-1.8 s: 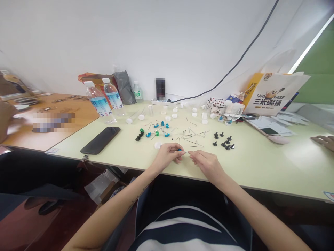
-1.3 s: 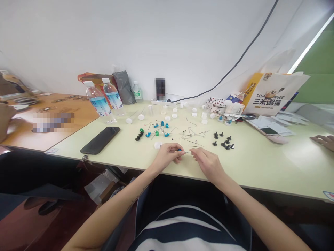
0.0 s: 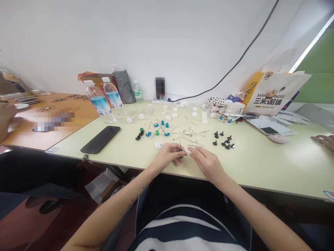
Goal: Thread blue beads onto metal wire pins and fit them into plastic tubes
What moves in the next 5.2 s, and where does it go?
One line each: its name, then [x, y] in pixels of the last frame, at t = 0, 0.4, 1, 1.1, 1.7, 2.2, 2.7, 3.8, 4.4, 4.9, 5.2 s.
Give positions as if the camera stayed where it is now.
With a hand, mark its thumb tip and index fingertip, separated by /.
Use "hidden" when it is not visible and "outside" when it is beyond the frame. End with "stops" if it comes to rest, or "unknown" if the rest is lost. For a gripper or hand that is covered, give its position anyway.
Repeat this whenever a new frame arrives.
right hand: [195, 156]/[189, 150] [196, 159]/[190, 150] [198, 157]/[190, 153] [197, 157]/[191, 153] [196, 157]/[191, 155] [194, 157]/[192, 157] [194, 155]/[192, 153] [195, 157]/[189, 149] stops

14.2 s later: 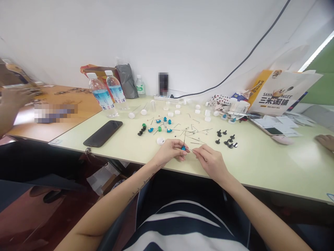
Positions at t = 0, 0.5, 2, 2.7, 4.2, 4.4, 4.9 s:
blue bead with metal pin: [184, 148] [185, 149] [184, 143] [205, 122] [221, 119] [213, 121] [211, 121]
L-shaped metal hex key: [192, 152] [192, 150] [195, 143] [191, 154] stops
left hand: [189, 153]/[188, 150] [191, 155]/[191, 152] [186, 145]/[187, 142] [206, 121]/[209, 124] [217, 130]/[215, 128] [217, 126]/[215, 125] [215, 125]/[215, 123]
right hand: [197, 153]/[193, 153] [199, 153]/[193, 153] [197, 148]/[195, 140] [220, 113]/[212, 114] [238, 103]/[236, 109] [228, 107]/[224, 113] [227, 109]/[222, 113]

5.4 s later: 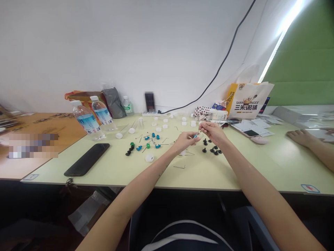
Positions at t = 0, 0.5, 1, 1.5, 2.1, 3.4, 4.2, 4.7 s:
blue bead with metal pin: [196, 137] [195, 138] [190, 145] [189, 146] [185, 150] [175, 143] [179, 143] [181, 141]
L-shaped metal hex key: [180, 167] [180, 167] [180, 167] [180, 167] [180, 167] [180, 167] [183, 161] [192, 128]
clear plastic tube with white base: [189, 144] [190, 146] [189, 147] [188, 147] [186, 147] [176, 140] [181, 138] [182, 137]
left hand: [201, 139]/[201, 135] [202, 141]/[203, 137] [202, 141]/[202, 138] [202, 142]/[201, 140] [201, 143]/[198, 140] [177, 124]/[179, 131] [188, 128]/[185, 129] [190, 134]/[189, 128]
right hand: [201, 124]/[201, 127] [201, 124]/[198, 128] [198, 127]/[196, 131] [198, 128]/[197, 132] [196, 133]/[196, 138] [188, 165]/[187, 167] [190, 160]/[190, 163] [195, 130]/[197, 132]

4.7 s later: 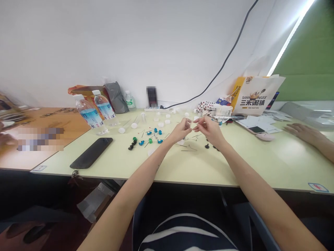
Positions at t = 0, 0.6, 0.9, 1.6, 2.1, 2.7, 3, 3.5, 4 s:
blue bead with metal pin: [184, 137] hidden hidden hidden hidden hidden [181, 130] [153, 119] [159, 121]
clear plastic tube with white base: [185, 132] [187, 132] [187, 131] [187, 132] [188, 132] [187, 132] [180, 125] [152, 115] [158, 118]
white round tube cap: [150, 153] [150, 153] [150, 153] [150, 153] [150, 153] [150, 153] [150, 153] [150, 153] [161, 151]
left hand: [192, 129]/[192, 123] [198, 137]/[200, 126] [199, 135]/[198, 125] [200, 137]/[200, 131] [200, 137]/[200, 133] [199, 134]/[198, 132] [179, 113]/[182, 111] [152, 106]/[147, 104] [162, 109]/[158, 106]
right hand: [198, 125]/[200, 127] [202, 125]/[200, 125] [202, 124]/[200, 125] [200, 127]/[196, 128] [199, 128]/[195, 130] [201, 124]/[196, 123] [195, 130]/[191, 129] [160, 161]/[154, 153] [166, 154]/[167, 154]

